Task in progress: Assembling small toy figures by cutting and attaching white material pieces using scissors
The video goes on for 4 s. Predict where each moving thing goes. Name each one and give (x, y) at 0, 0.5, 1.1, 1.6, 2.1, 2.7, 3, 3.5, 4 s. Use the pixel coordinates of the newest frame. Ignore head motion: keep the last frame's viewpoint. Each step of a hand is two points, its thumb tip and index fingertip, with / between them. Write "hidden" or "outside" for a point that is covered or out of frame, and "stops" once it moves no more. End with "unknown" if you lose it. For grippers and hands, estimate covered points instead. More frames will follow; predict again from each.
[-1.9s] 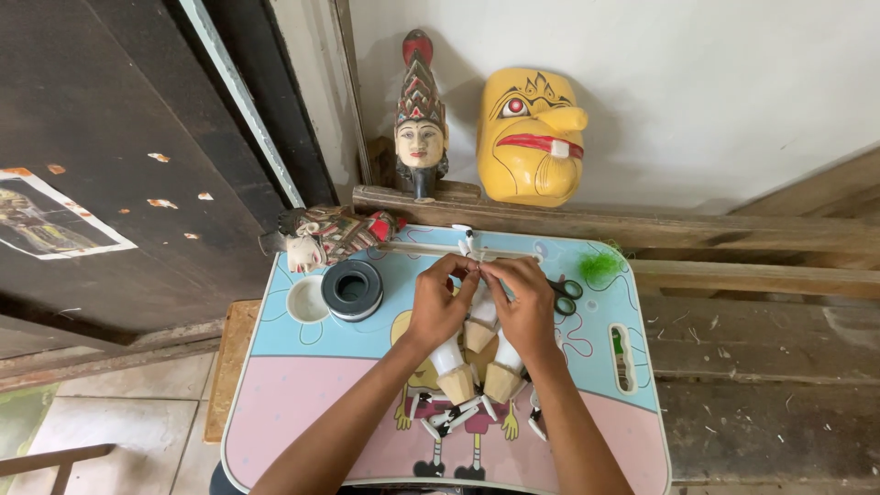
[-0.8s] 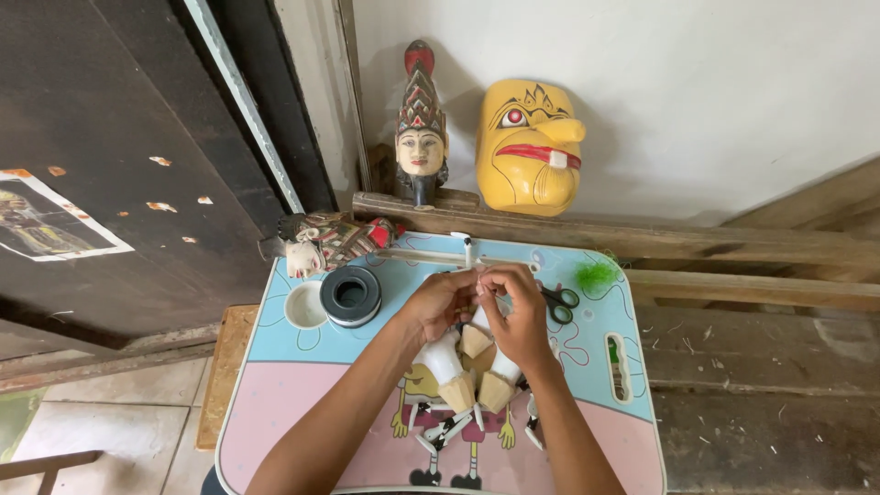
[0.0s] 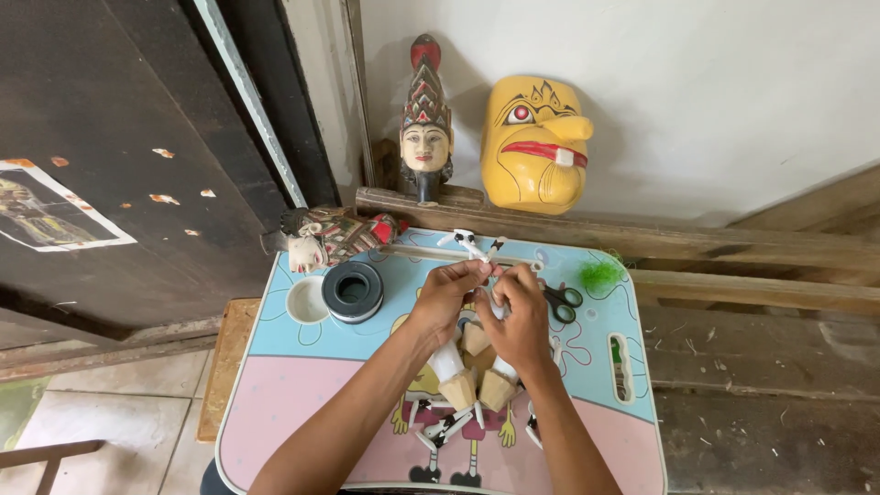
right hand: (480, 291)/(506, 309) (480, 293)/(501, 313) (490, 277)/(492, 262) (496, 275)/(490, 264) (479, 288)/(481, 276) stops

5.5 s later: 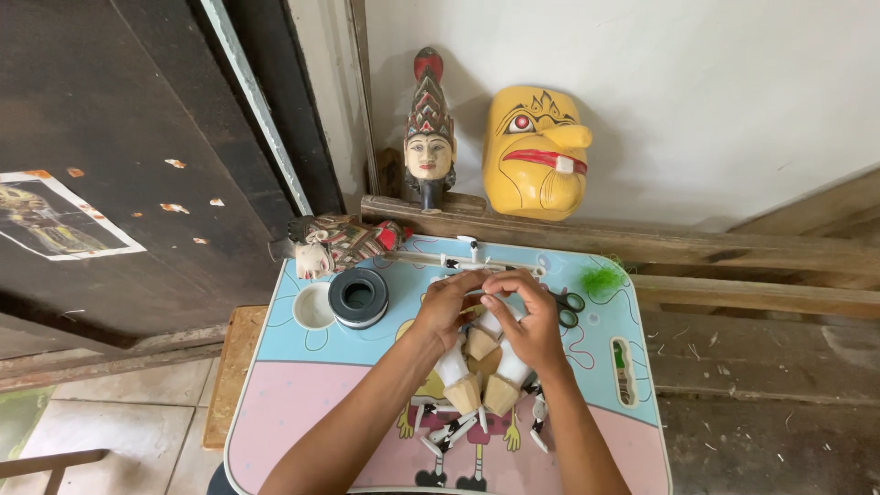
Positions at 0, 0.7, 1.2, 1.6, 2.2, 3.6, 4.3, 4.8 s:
white and black jointed puppet arm with string: (483, 268) (484, 272) (472, 258) (484, 264) (485, 269) (495, 267) (505, 265) (501, 263)
left hand: (487, 273)/(489, 274) (490, 283)/(493, 283) (481, 265)/(483, 267) (487, 275)/(494, 273) (493, 285)/(495, 285) stops
right hand: (484, 293)/(485, 292) (484, 290)/(486, 283) (490, 285)/(490, 284) (497, 287)/(492, 291) (502, 280)/(501, 274) (511, 281)/(503, 277) (515, 282)/(504, 277) (503, 280)/(498, 275)

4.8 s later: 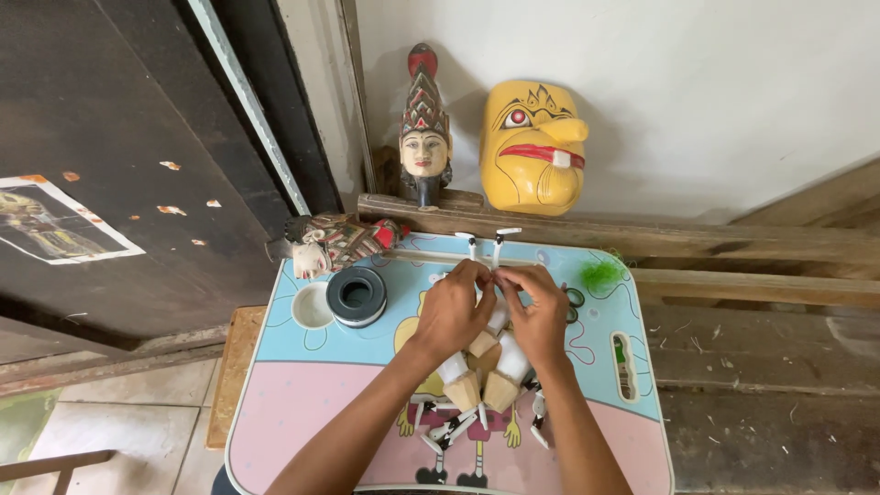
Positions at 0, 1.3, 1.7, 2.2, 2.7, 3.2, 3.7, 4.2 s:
white and black jointed puppet arm with string: (496, 258) (495, 265) (491, 265) (493, 272) (493, 272) (489, 273) (490, 282) (490, 268)

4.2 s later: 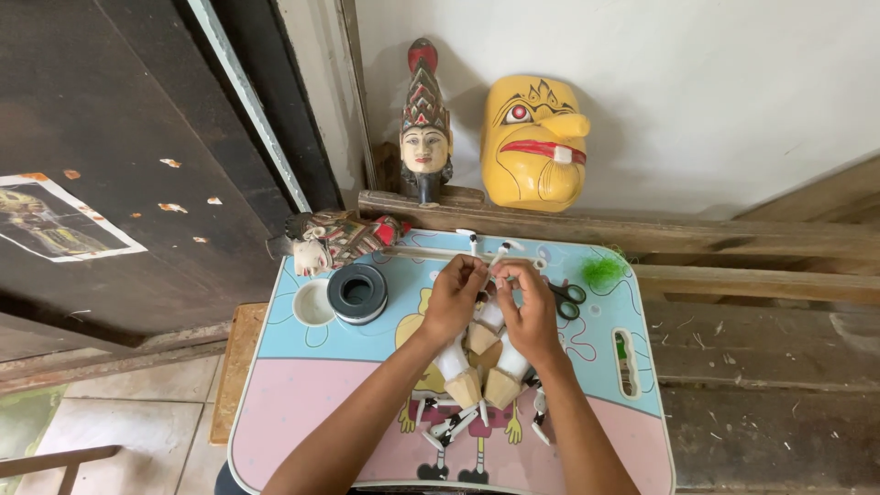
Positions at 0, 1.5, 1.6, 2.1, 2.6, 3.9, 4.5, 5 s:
white and black jointed puppet arm with string: (492, 265) (486, 252) (489, 249) (492, 253) (500, 257) (501, 260) (495, 256) (472, 247)
left hand: (483, 267)/(489, 272) (478, 261)/(481, 264) (479, 262)/(483, 264) (481, 266)/(483, 266) (487, 269)/(490, 267) (500, 280)/(502, 266) (494, 271)/(498, 261) (471, 257)/(473, 247)
right hand: (503, 276)/(498, 278) (501, 284)/(500, 287) (502, 286)/(499, 289) (518, 281)/(521, 262) (506, 273)/(504, 270) (511, 272)/(508, 274) (530, 269)/(520, 262) (569, 309)/(557, 284)

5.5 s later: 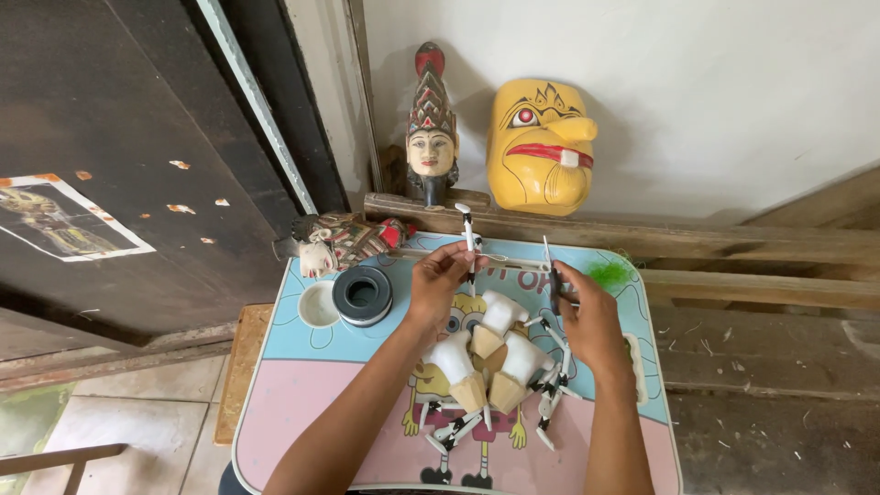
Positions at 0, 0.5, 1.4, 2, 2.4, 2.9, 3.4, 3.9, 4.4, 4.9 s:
white and black jointed puppet arm with string: (470, 247) (476, 247) (489, 256) stops
small dark-handled scissors: (553, 278) (512, 308) (508, 305) stops
left hand: (470, 256)/(472, 246) (478, 259)/(475, 248) (494, 270)/(489, 258) stops
right hand: (562, 299)/(556, 260) (503, 322)/(512, 260) (498, 320)/(507, 260) (498, 322)/(504, 273) (503, 321)/(504, 283) (497, 321)/(508, 260) (502, 324)/(505, 279) stops

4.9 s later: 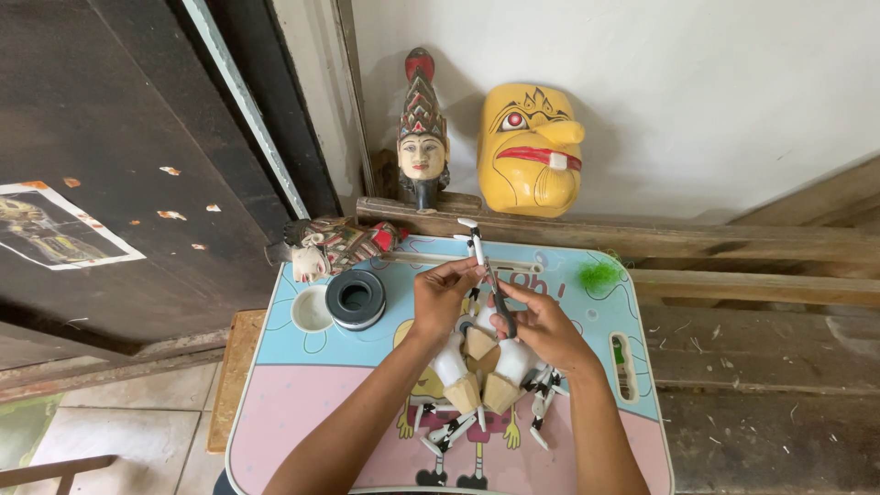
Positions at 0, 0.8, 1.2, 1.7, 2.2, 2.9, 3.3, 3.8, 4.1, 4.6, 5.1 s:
small dark-handled scissors: (499, 300) (498, 302) (499, 302) (500, 301) (502, 303) (504, 298) (504, 301) (508, 299) (512, 299) (524, 289) (547, 277)
left hand: (484, 271)/(480, 259) (485, 267)/(480, 256) (485, 267)/(481, 257) (485, 267)/(481, 256) (486, 270)/(480, 259) (486, 272)/(482, 260) (487, 271)/(483, 260) (478, 264)/(473, 253) (470, 262)/(466, 252) (461, 265)/(460, 253) (458, 262)/(462, 251)
right hand: (493, 322)/(493, 284) (494, 323)/(494, 287) (495, 324)/(493, 286) (494, 321)/(491, 285) (495, 321)/(491, 286) (500, 311)/(492, 282) (498, 318)/(493, 284) (498, 319)/(503, 273) (504, 323)/(517, 262) (516, 302)/(510, 284) (541, 297)/(560, 263)

